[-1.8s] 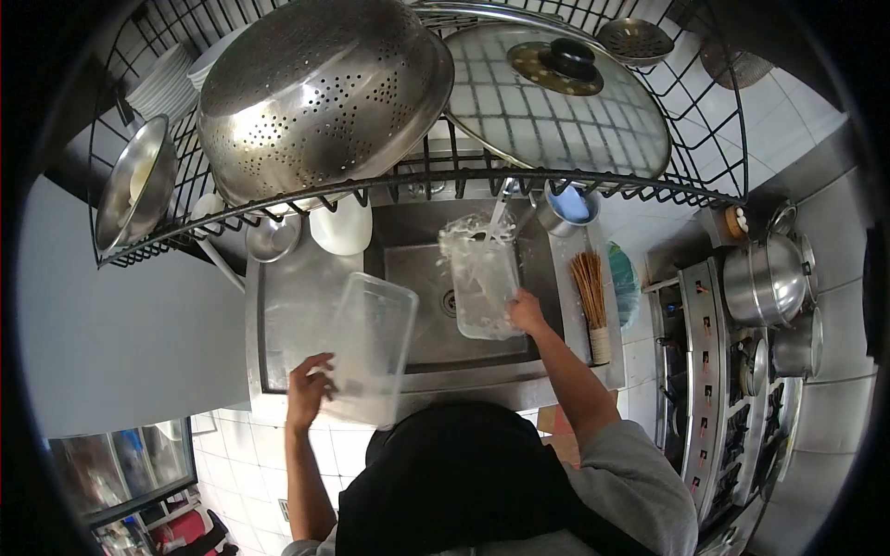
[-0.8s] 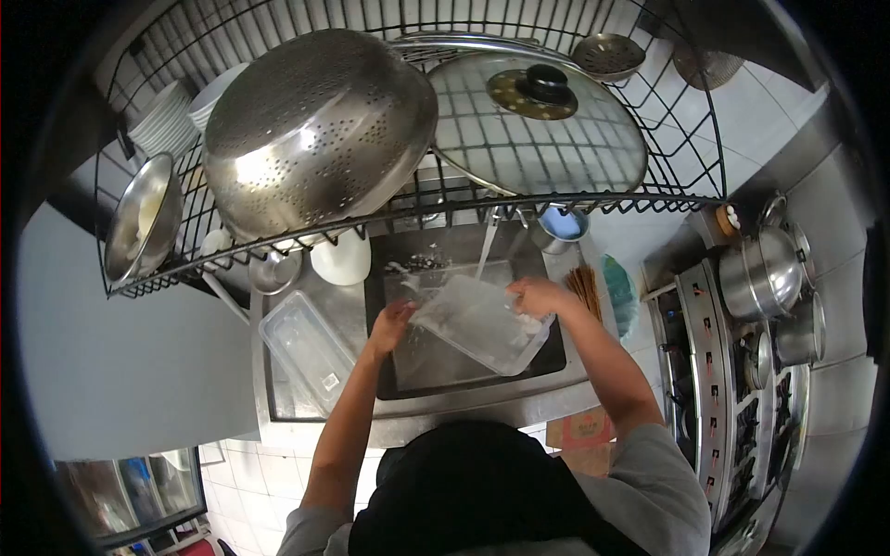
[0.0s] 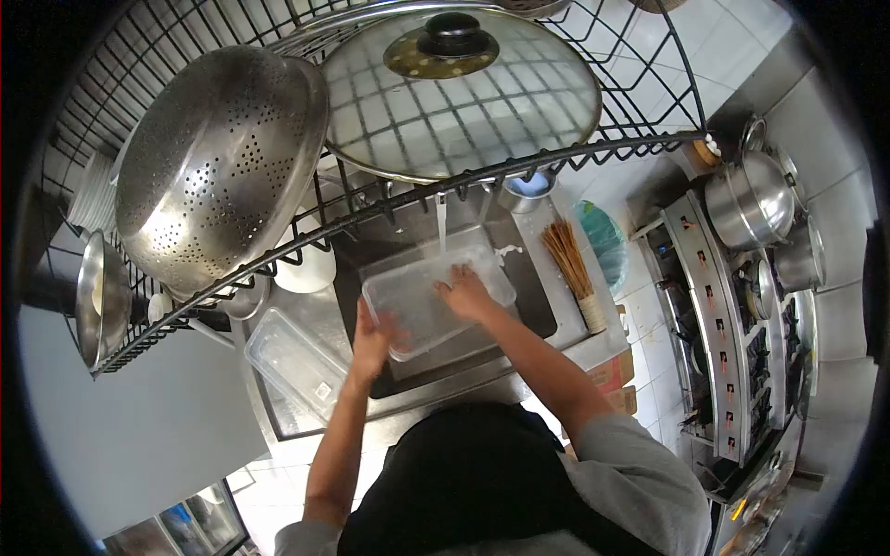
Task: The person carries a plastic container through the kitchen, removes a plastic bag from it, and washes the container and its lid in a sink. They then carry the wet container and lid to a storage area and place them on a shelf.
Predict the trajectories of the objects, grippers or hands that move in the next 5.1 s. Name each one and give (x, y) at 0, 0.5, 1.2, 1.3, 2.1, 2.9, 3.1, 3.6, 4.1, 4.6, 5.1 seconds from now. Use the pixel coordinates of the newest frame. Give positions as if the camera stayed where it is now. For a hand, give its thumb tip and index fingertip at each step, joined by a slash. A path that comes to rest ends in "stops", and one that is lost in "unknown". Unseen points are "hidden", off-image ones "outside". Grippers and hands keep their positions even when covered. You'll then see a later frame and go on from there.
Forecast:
clear plastic container: (434, 292) (417, 302) (419, 301) (425, 293) (440, 285) (454, 266) (467, 254) (442, 256) (423, 277) (434, 285) (432, 288)
left hand: (393, 322)/(371, 292) (393, 343)/(358, 317) (398, 337)/(362, 308) (400, 334)/(365, 306) (401, 321)/(369, 296) (411, 266)/(410, 219) (453, 230)/(472, 196) (389, 246)/(386, 244) (370, 308)/(379, 307) (391, 326)/(378, 315) (393, 335)/(377, 321)
right hand: (439, 281)/(456, 265) (432, 276)/(432, 257) (443, 266)/(438, 248) (429, 279)/(417, 265) (426, 293)/(415, 275) (464, 295)/(462, 280) (478, 286)/(478, 275) (449, 292)/(443, 277) (436, 285)/(437, 264) (444, 250)/(434, 239) (442, 260)/(426, 245)

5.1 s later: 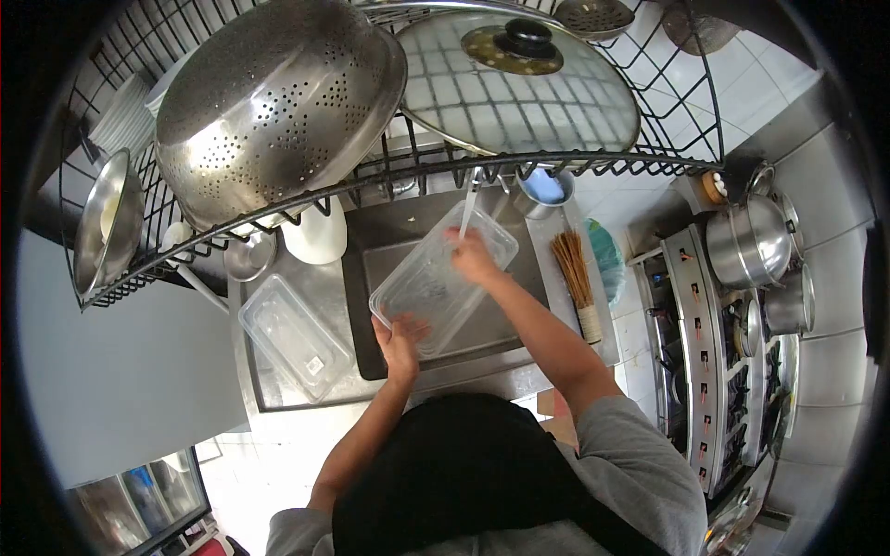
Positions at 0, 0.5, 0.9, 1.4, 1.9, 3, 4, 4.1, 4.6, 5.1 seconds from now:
clear plastic container: (442, 277) (427, 279) (404, 259) (453, 247) (456, 238) (449, 258) (467, 280) (467, 294) (474, 310) (474, 310)
clear plastic lid with white sticker: (295, 336) (295, 336) (295, 336) (295, 336) (295, 336) (295, 336) (303, 333) (307, 336) (429, 314) (461, 250)
left hand: (398, 316)/(383, 301) (383, 315)/(374, 301) (364, 283)/(333, 265) (422, 290)/(407, 280) (441, 229)/(448, 227) (397, 266)/(400, 261) (293, 356)/(276, 357) (294, 361)/(283, 362) (388, 324)/(390, 318) (424, 292)/(426, 266)
right hand: (455, 251)/(441, 234) (453, 277)/(443, 256) (464, 248)/(472, 229) (486, 236)/(491, 212) (455, 273)/(459, 236) (417, 297)/(415, 287) (493, 296)/(502, 278) (492, 301)/(504, 288) (439, 294)/(435, 292) (483, 233)/(505, 206)

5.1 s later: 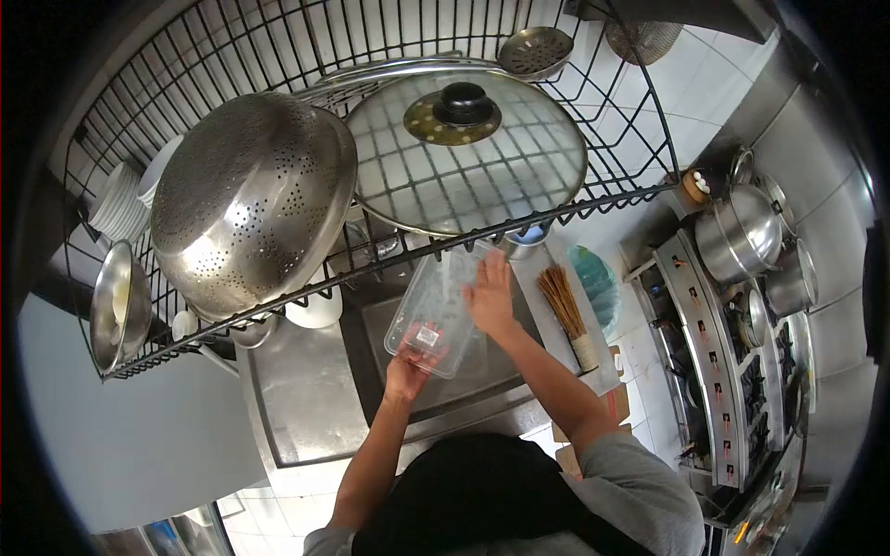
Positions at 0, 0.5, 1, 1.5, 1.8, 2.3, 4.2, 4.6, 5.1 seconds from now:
clear plastic lid with white sticker: (444, 306) (444, 316) (434, 312) (434, 312) (436, 320) (437, 310) (402, 356) (440, 356) (407, 400)
blue and green sponge: (526, 235) (526, 235) (526, 235) (526, 235) (526, 235) (526, 235) hidden (411, 371) (397, 322)
left hand: (417, 346)/(417, 321) (406, 337)/(422, 325) (401, 342)/(410, 322) (414, 307)/(426, 303) (392, 339)/(404, 320) (388, 332)/(407, 314) (382, 380)/(380, 359) (410, 391)/(384, 349) (374, 429)/(351, 381)
right hand: (467, 283)/(484, 254) (433, 295)/(439, 265) (480, 268)/(490, 237) (431, 345)/(419, 326) (436, 322)/(432, 293) (443, 286)/(452, 253) (521, 211)/(524, 201) (415, 374)/(402, 355) (400, 322)/(389, 311)

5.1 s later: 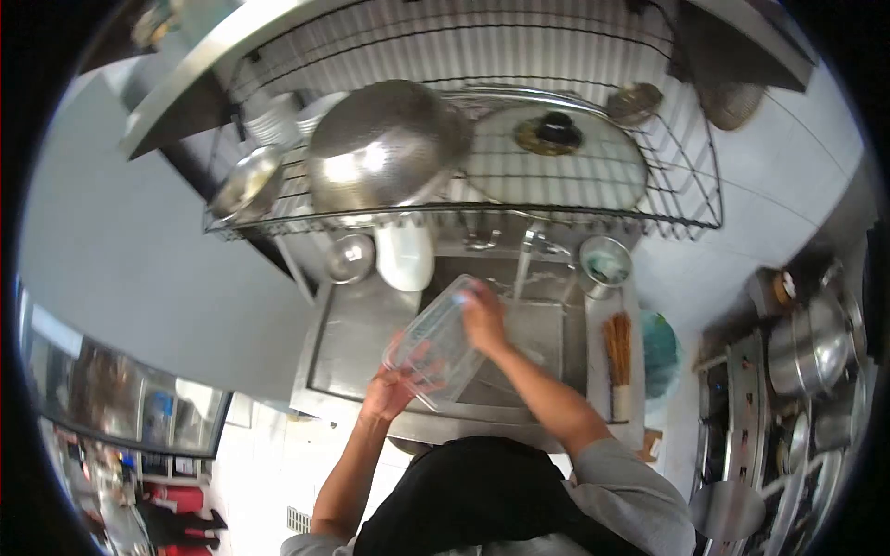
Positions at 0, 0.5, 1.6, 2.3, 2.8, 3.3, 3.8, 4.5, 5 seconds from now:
clear plastic container: (512, 371) (512, 371) (512, 371) (512, 371) (512, 371) (512, 371) (504, 369) (496, 367) (495, 363)
clear plastic lid with white sticker: (442, 342) (454, 331) (446, 343) (472, 317) (458, 336) (458, 346) (527, 322) (494, 314) (465, 307)
blue and green sponge: (466, 296) hidden (437, 356) (474, 338) (471, 344) (472, 317) (585, 287) hidden hidden
left hand: (406, 367)/(407, 327) (418, 344)/(412, 330) (432, 365)/(425, 334) (444, 356)/(446, 347) (407, 309)/(430, 309) (429, 329)/(442, 316) (522, 303)/(520, 296) (522, 296)/(525, 282) (433, 298)/(435, 299)
right hand: (470, 304)/(464, 291) (495, 297)/(484, 280) (443, 359)/(433, 341) (474, 338)/(477, 321) (476, 357)/(460, 338) (479, 327)/(474, 305) (583, 290)/(586, 273) (527, 370)/(536, 373) (510, 364)/(526, 366)

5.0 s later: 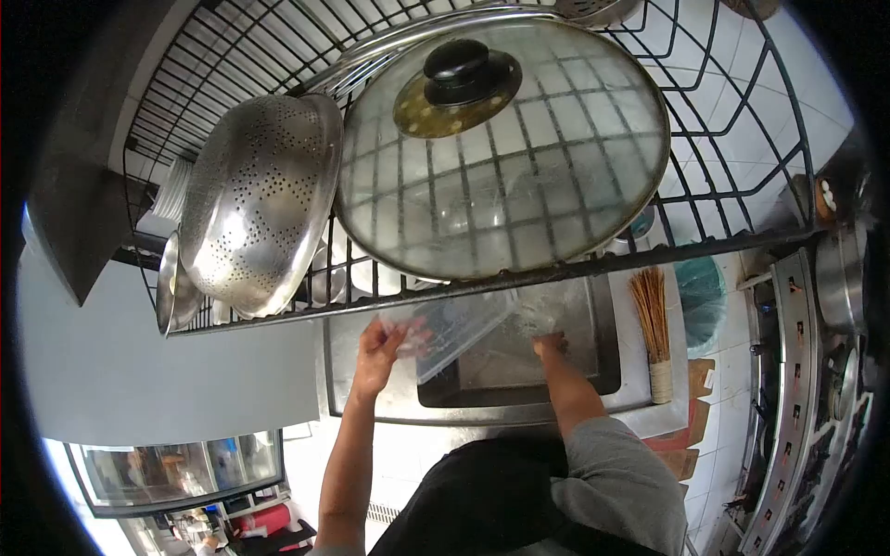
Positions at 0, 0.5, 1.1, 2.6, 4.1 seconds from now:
clear plastic container: (521, 329) (485, 302) (517, 308) (504, 318) (482, 356)
clear plastic lid with white sticker: (448, 322) (384, 371) (356, 387) (388, 340) (346, 389)
left hand: (406, 325)/(411, 323) (344, 375)/(348, 370) (319, 393)/(325, 385) (339, 349)/(335, 341) (292, 417)/(276, 419)
right hand: (536, 334)/(553, 330) (514, 287)/(514, 265) (567, 290)/(571, 265) (524, 283)/(511, 259) (542, 331)/(532, 301)

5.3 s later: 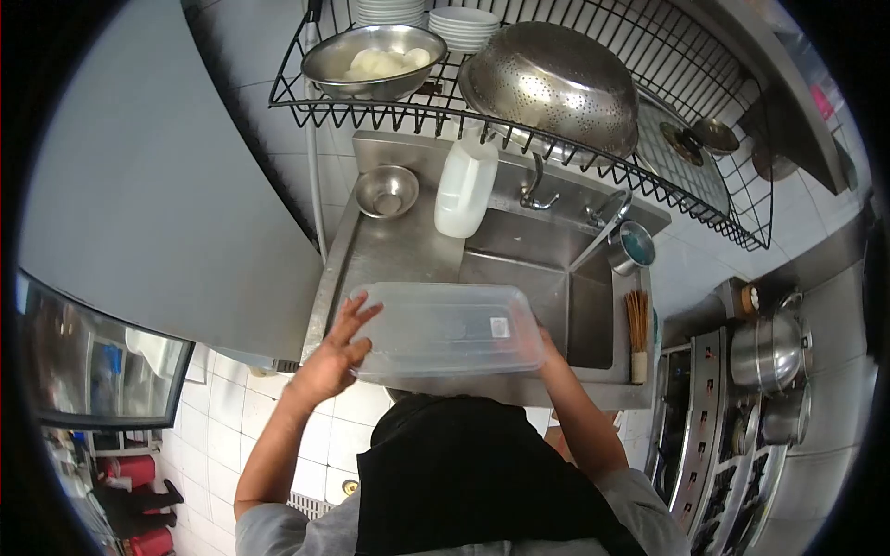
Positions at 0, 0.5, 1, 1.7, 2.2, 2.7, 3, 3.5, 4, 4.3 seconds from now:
clear plastic container: (448, 338) (415, 352) (399, 355) (398, 368) (390, 357) (387, 319) (392, 321) (469, 327) (289, 408) (251, 420)
clear plastic lid with white sticker: (445, 328) (413, 343) (397, 349) (396, 363) (390, 352) (385, 314) (380, 308) (462, 321) (283, 405) (247, 418)
metal faucet handle: (601, 222) (601, 222) (601, 222) (601, 222) (601, 222) (601, 222) (603, 225) (609, 242) hidden hidden
left hand: (353, 352)/(354, 351) (337, 395)/(339, 335) (338, 383)/(320, 359) (333, 379)/(334, 377) (329, 370)/(334, 367) (350, 368)/(329, 358) (349, 379)/(302, 368) (425, 414)/(411, 391) (240, 457)/(234, 436) (234, 475)/(244, 469)
right hand: (512, 314)/(514, 301) (489, 310)/(484, 306) (466, 305)/(451, 309) (443, 324)/(441, 319) (550, 269)/(544, 268) (608, 239)/(604, 237) (609, 226)/(613, 222) (502, 270)/(491, 250) (336, 348)/(327, 337) (255, 383)/(258, 385)

